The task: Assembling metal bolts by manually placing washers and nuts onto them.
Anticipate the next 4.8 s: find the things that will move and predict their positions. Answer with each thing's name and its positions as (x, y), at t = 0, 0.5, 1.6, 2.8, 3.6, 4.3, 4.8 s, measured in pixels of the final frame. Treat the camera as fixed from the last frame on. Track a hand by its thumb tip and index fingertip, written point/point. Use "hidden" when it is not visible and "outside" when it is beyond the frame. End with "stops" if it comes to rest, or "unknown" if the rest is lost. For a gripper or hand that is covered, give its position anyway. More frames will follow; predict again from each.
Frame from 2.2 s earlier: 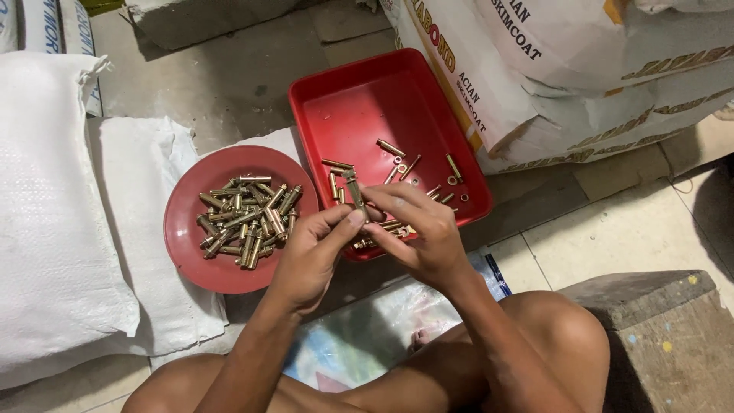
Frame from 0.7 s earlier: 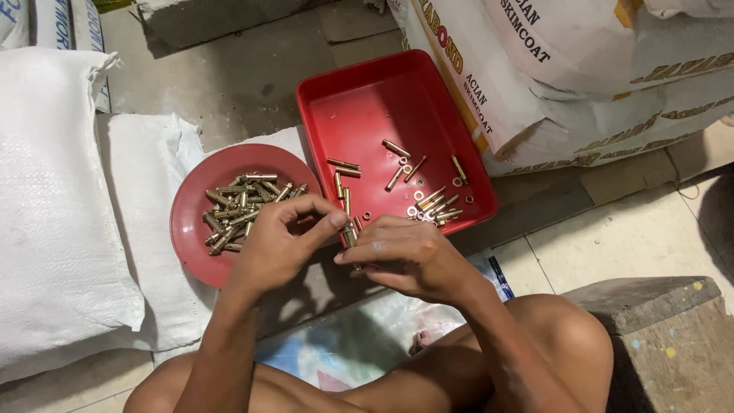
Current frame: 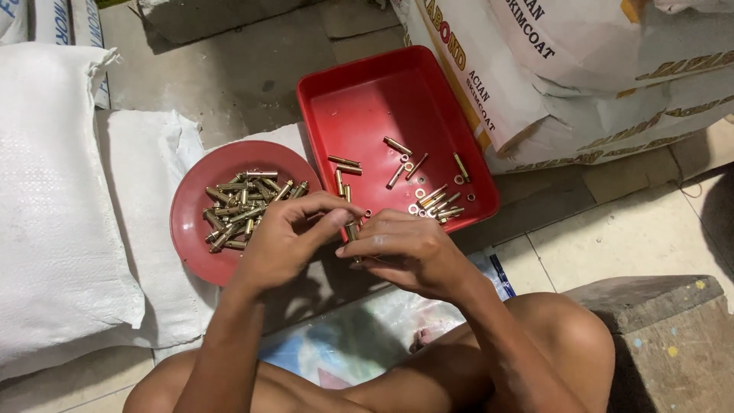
left hand: (339, 215)/(355, 210) (332, 207)/(353, 196) (349, 224)/(362, 225) (251, 192)/(242, 164) (397, 242)/(401, 229) (400, 242)/(398, 223) (358, 188)/(366, 157)
right hand: (361, 260)/(346, 256) (361, 260)/(346, 254) (359, 260)/(348, 255) (391, 202)/(391, 164) (422, 197)/(415, 171) (414, 216)/(410, 194) (407, 199)/(398, 168)

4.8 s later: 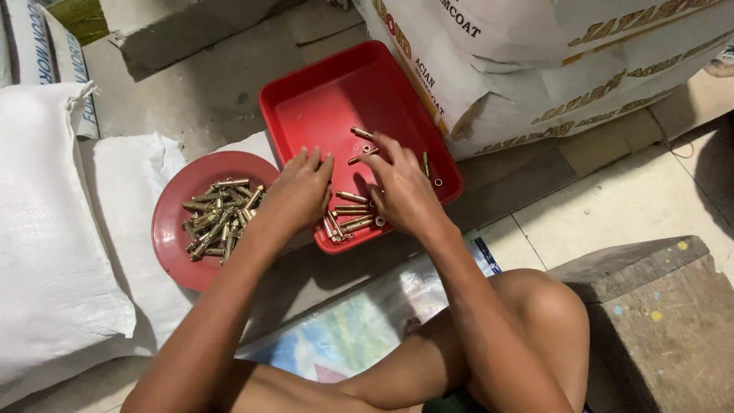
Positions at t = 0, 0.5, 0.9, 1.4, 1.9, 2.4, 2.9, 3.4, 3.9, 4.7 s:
brass sleeve anchor bolt: hidden hidden hidden hidden hidden hidden (341, 187) (337, 183) (332, 177) (334, 208)
thin threaded bolt: hidden hidden hidden hidden (369, 167) (350, 166) (331, 164) (299, 152) stops
left hand: (326, 184)/(331, 154) (333, 198)/(336, 181) (335, 192)/(336, 179) (341, 193)/(346, 181) (344, 212)/(345, 194) (341, 211)/(337, 197) (323, 185)/(332, 180) (315, 185)/(327, 176) (309, 185)/(317, 173) (330, 199)/(342, 219)
right hand: (373, 190)/(361, 161) (371, 188)/(366, 175) (364, 193)/(362, 178) (364, 191)/(366, 183) (375, 179)/(376, 167) (362, 179)/(360, 168) (363, 165)/(357, 161) (351, 170)/(342, 160) (353, 173)/(348, 166) (326, 223)/(322, 183)

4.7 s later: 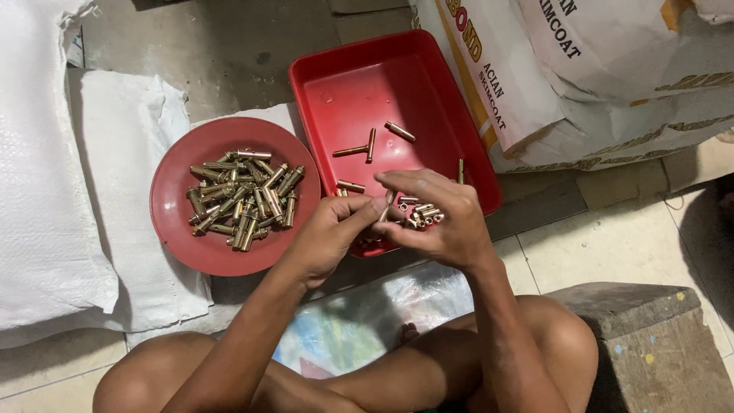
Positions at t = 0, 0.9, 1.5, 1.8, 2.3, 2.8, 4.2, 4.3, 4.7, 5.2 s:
brass sleeve anchor bolt: (385, 210) (388, 201) (389, 206) (379, 199) (366, 192) (420, 265) (386, 204) (386, 205) (398, 210) (417, 267)
metal washer: hidden hidden hidden hidden hidden hidden (394, 195) (394, 195) (409, 202) (435, 256)
left hand: (380, 199)/(389, 223) (373, 218)/(381, 211) (384, 227)/(391, 216) (370, 216)/(379, 205) (358, 209)/(365, 194) (403, 276)/(412, 273) (377, 223)/(388, 210) (376, 221)/(387, 208) (390, 230)/(400, 207) (411, 302)/(431, 237)
right hand: (375, 226)/(380, 181) (404, 200)/(399, 193) (396, 202)/(394, 196) (411, 191)/(408, 183) (424, 194)/(432, 186) (420, 197)/(426, 190) (398, 197)/(395, 190) (399, 195)/(395, 190) (420, 192)/(409, 192) (456, 265)/(454, 242)

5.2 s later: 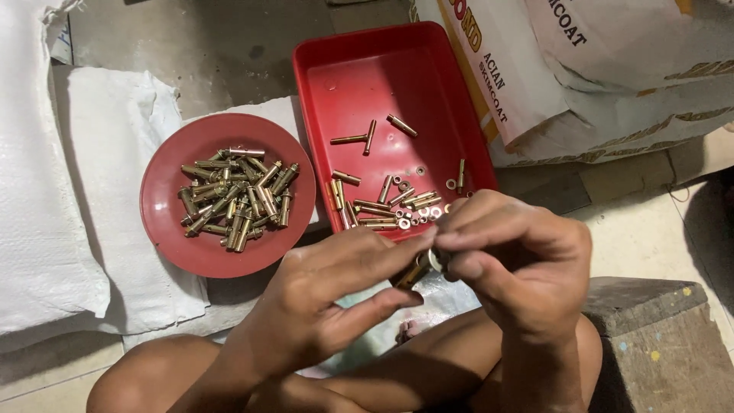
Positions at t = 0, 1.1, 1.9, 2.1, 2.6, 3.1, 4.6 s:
brass sleeve anchor bolt: (415, 271) (429, 286) (391, 199) (378, 183) (362, 174) (378, 189) (389, 196)
metal washer: (435, 259) (450, 274) (398, 188) (383, 173) (364, 166) hidden hidden
left hand: (409, 306)/(430, 239) (413, 326)/(392, 302) (376, 225)/(375, 210) (372, 204)/(370, 188) (362, 195)/(357, 175) (365, 204)/(369, 187) (367, 210)/(374, 196)
right hand: (457, 268)/(454, 245) (466, 299)/(465, 257) (405, 216)/(408, 203) (422, 183)/(421, 168) (401, 187)/(405, 177) (400, 192)/(398, 175) (413, 203)/(407, 183)

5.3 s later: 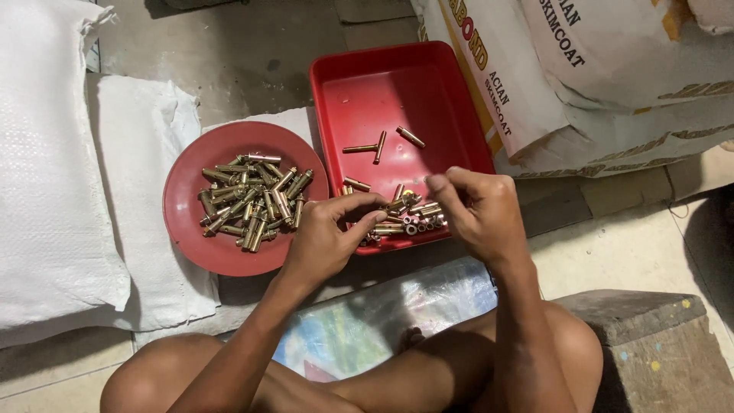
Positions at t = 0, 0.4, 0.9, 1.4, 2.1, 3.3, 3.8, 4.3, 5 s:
brass sleeve anchor bolt: (398, 205) (402, 208) (402, 209) (400, 209) (386, 200) (266, 179) hidden hidden hidden
brass anchor sleeve: (411, 138) (411, 138) (411, 138) (411, 138) (411, 138) (411, 138) hidden hidden (412, 165)
thin threaded bolt: (380, 147) (380, 147) (380, 147) (380, 147) (380, 147) (380, 147) (380, 147) (398, 144) (408, 184)
left hand: (375, 217)/(384, 203) (379, 219)/(387, 204) (380, 220)/(388, 205) (379, 220)/(385, 207) (374, 211)/(382, 205) (261, 190)/(262, 174) (384, 207)/(390, 182) (385, 151)/(386, 140) (405, 204)/(407, 173)
right hand: (429, 190)/(428, 202) (428, 191)/(435, 213) (423, 198)/(435, 217) (412, 214)/(414, 213) (405, 210)/(402, 200) (403, 155)/(406, 135) (402, 160)/(401, 142) (420, 173)/(415, 166) (416, 166)/(412, 149)

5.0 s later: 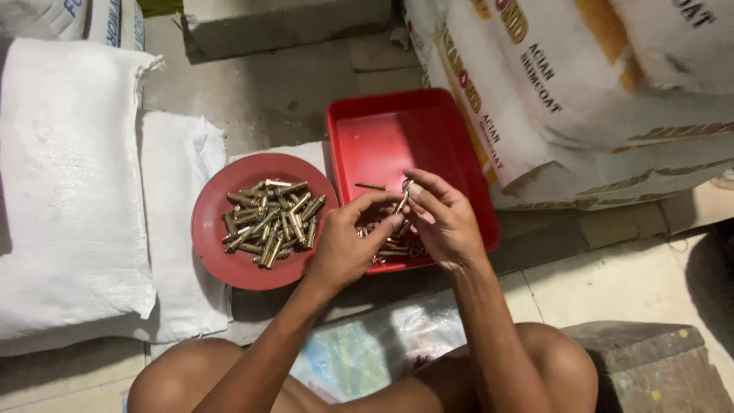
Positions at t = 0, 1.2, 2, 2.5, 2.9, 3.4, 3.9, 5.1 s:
brass anchor sleeve: (408, 187) (395, 214) (386, 206) (388, 217) (387, 218) (374, 210) (387, 218) (371, 228)
left hand: (401, 220)/(403, 194) (386, 229)/(391, 222) (386, 219)/(394, 218) (379, 224)/(394, 231) (388, 234)/(388, 243) (374, 226)/(375, 220) (383, 231)/(386, 225) (369, 234)/(373, 222)
right hand: (412, 188)/(409, 173) (397, 202)/(395, 197) (386, 226)/(387, 188) (387, 239)/(382, 194) (395, 242)/(382, 205) (441, 225)/(438, 202) (431, 215)/(432, 187) (407, 199)/(412, 193)

